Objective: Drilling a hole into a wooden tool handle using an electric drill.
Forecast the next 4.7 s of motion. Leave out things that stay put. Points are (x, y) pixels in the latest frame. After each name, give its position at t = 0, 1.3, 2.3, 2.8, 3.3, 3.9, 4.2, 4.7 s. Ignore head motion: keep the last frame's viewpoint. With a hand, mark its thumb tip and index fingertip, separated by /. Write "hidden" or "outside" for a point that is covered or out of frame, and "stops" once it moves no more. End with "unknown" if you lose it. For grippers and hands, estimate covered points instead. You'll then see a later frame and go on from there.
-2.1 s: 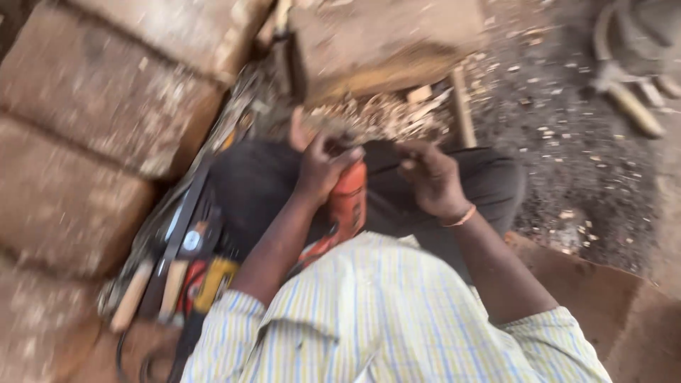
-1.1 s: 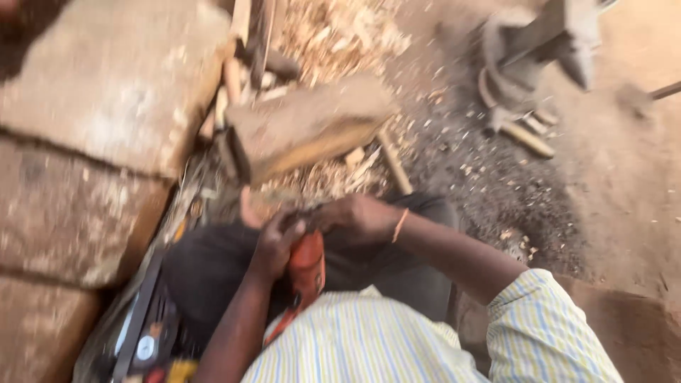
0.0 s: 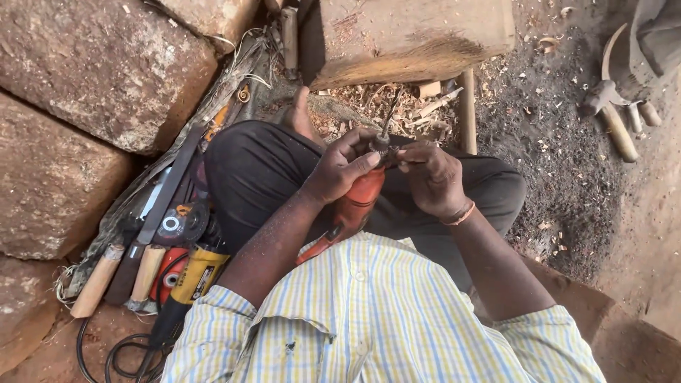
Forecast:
orange electric drill: (360, 195) (354, 190) (341, 190) (366, 193) (391, 218) (384, 204) (373, 194) (351, 175)
small metal chuck key: (396, 155) (384, 146) hidden hidden (455, 207) (446, 192) hidden hidden
left hand: (374, 158)/(381, 141) (372, 146)/(384, 141) (351, 154)/(350, 124) (371, 160)/(369, 121) (422, 191)/(421, 168) (414, 171)/(423, 158) (402, 162)/(410, 150) (380, 130)/(384, 134)
right hand: (410, 159)/(405, 156) (392, 167)/(383, 159) (385, 160)/(383, 141) (434, 202)/(455, 188) (456, 213)/(466, 216) (443, 193)/(453, 197) (429, 187)/(426, 182) (379, 154)/(386, 148)

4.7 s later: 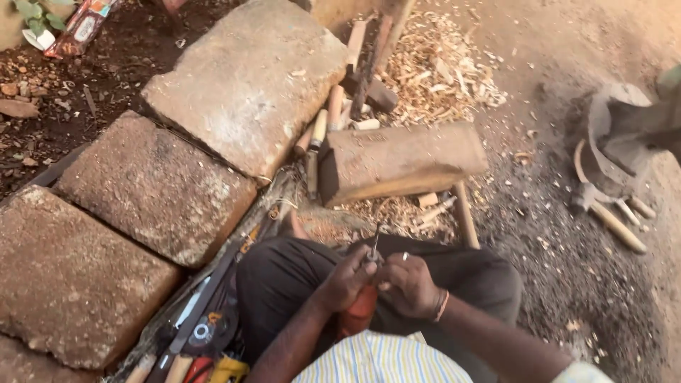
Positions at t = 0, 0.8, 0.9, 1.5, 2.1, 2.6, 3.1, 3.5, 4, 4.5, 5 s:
orange electric drill: (359, 306) (364, 303) (357, 309) (379, 351) (369, 339) (359, 306) (485, 303) (449, 261) (446, 227) (436, 217) (443, 221)
wooden tool handle with metal ferrule: (312, 173) (312, 173) (312, 173) (312, 173) (312, 173) (312, 173) (312, 173) (312, 173) (312, 173) (312, 173) (282, 148)
left hand: (374, 265)/(380, 266) (365, 266)/(371, 264) (359, 269)/(367, 260) (401, 326)/(402, 318) (377, 308)/(383, 290) (354, 262)/(352, 247) (463, 249)/(469, 228) (423, 214)/(429, 212) (365, 217)/(361, 200) (287, 178)/(280, 175) (291, 153)/(281, 157)
right hand: (376, 287)/(380, 282) (392, 290)/(386, 278) (398, 304)/(386, 286) (439, 367)/(430, 357) (503, 342)/(492, 339) outside (482, 371)/(439, 314) (447, 308)/(433, 283) (453, 273)/(432, 248) (445, 262)/(430, 245) (446, 267)/(430, 241)

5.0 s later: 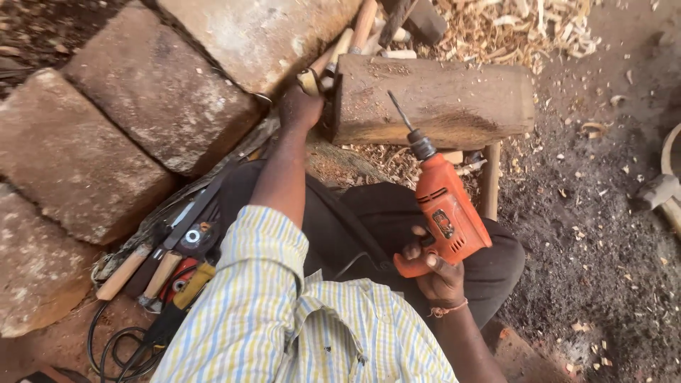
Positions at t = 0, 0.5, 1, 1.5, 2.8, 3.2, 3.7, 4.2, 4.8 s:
orange electric drill: (448, 209) (454, 251) (422, 281) (432, 301) (414, 289) (408, 297) (414, 290) (449, 302) (380, 263)
wooden tool handle with metal ferrule: (310, 84) (265, 103) (301, 142) (317, 177) (312, 154) (311, 157) (314, 158) (329, 164) (286, 163)
left hand: (319, 92)/(309, 95) (274, 106)/(272, 74) (264, 120)/(298, 122) (266, 151)/(320, 144) (287, 137)/(308, 137) (286, 139)/(308, 138) (290, 142)/(311, 141) (314, 141)/(330, 145) (274, 143)/(286, 147)
right hand: (432, 258)/(428, 226) (435, 310)/(436, 272) (403, 339)/(401, 300) (405, 356)/(404, 317) (414, 352)/(417, 309) (406, 352)/(411, 313) (414, 347)/(416, 313) (444, 364)/(448, 318) (386, 320)/(383, 287)

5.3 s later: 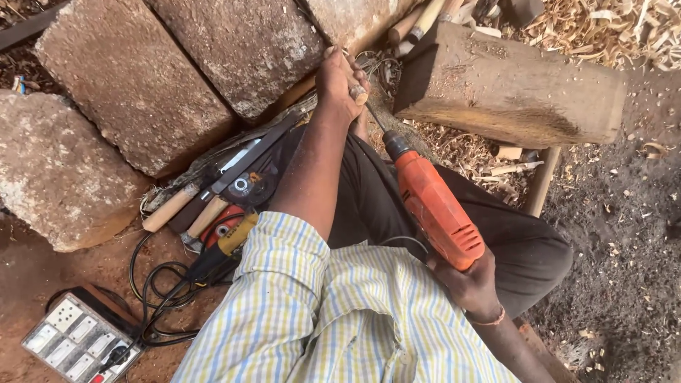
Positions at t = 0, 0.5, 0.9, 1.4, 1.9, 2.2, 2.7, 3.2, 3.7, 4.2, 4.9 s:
orange electric drill: (435, 207) (434, 206) (441, 204) (438, 207) (422, 211) (422, 211) (417, 213) (419, 214) (419, 216) stops
left hand: (337, 50)/(349, 57) (340, 51)/(350, 56) (342, 50)/(353, 61) (347, 52)/(355, 62) (347, 52)/(353, 64) (347, 52)/(354, 64) (348, 54)/(355, 66) (350, 54)/(357, 71) stops
right hand: (431, 262)/(440, 227) (429, 261)/(440, 225) (437, 255)/(438, 231) (433, 258)/(436, 232) (425, 261)/(441, 211) (422, 260)/(440, 210) (422, 260)/(441, 209) (421, 259)/(445, 207) (421, 260)/(446, 210) (410, 262)/(444, 213) (421, 264)/(447, 211)

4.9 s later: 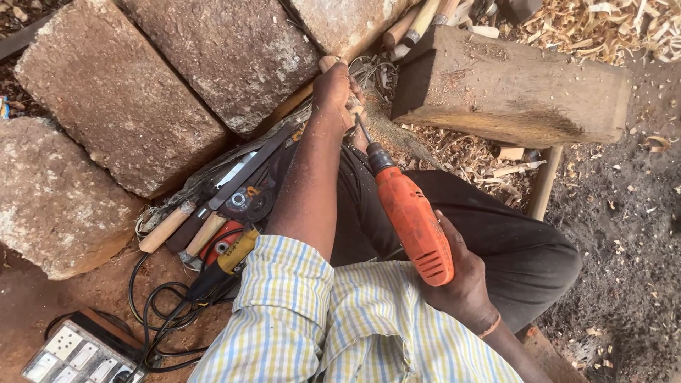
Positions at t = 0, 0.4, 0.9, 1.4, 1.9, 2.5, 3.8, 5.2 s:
orange electric drill: (412, 222) (414, 220) (413, 218) (414, 228) (441, 243) (450, 236) (461, 231) (463, 226)
wooden tool handle with metal ferrule: (343, 85) (346, 86) (347, 86) (351, 89) (385, 78) (383, 81) (388, 83) (393, 81)
left hand: (343, 59)/(349, 75) (347, 61)/(353, 78) (348, 63)/(354, 78) (352, 60)/(356, 67) (375, 46)/(396, 56) (381, 51)/(388, 61) (393, 56)/(394, 63) (401, 54)/(401, 59)
right hand: (417, 266)/(441, 213) (420, 266)/(443, 209) (419, 263)/(440, 206) (419, 274)/(444, 222) (432, 284)/(469, 240) (437, 319)/(466, 277) (442, 278)/(449, 257) (447, 274)/(452, 253)

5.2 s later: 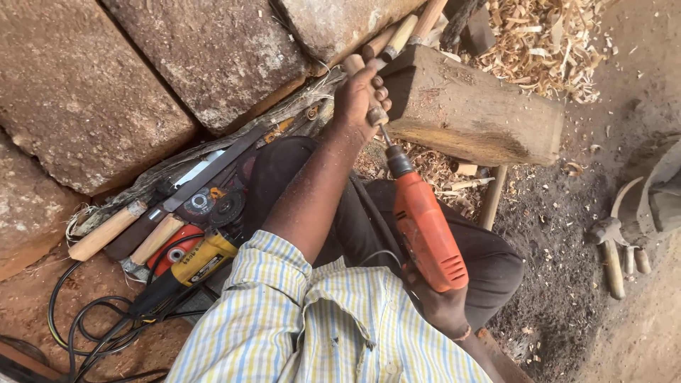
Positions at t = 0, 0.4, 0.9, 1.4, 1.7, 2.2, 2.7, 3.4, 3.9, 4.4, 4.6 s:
orange electric drill: (428, 230) (416, 232) (408, 240) (423, 248) (424, 240) (418, 240) (403, 242) (420, 229) (417, 234) (409, 232) (414, 226)
left hand: (376, 65)/(374, 70) (383, 74)/(375, 79) (388, 82)/(380, 81) (385, 81)/(379, 84) (379, 78)/(377, 84) (379, 80)/(375, 87) (383, 89)/(376, 89) (374, 69)/(371, 76) (380, 74)/(372, 79) (385, 83)/(376, 84) (383, 81)/(376, 82)
right hand: (413, 276)/(418, 256) (397, 272)/(408, 246) (380, 307)/(397, 275) (428, 369)/(444, 343) (434, 367)/(452, 343) (398, 343)/(423, 315) (395, 275)/(424, 243) (406, 277)/(413, 247) (399, 277)/(413, 247) (395, 272)/(415, 235) (396, 271)/(406, 246)

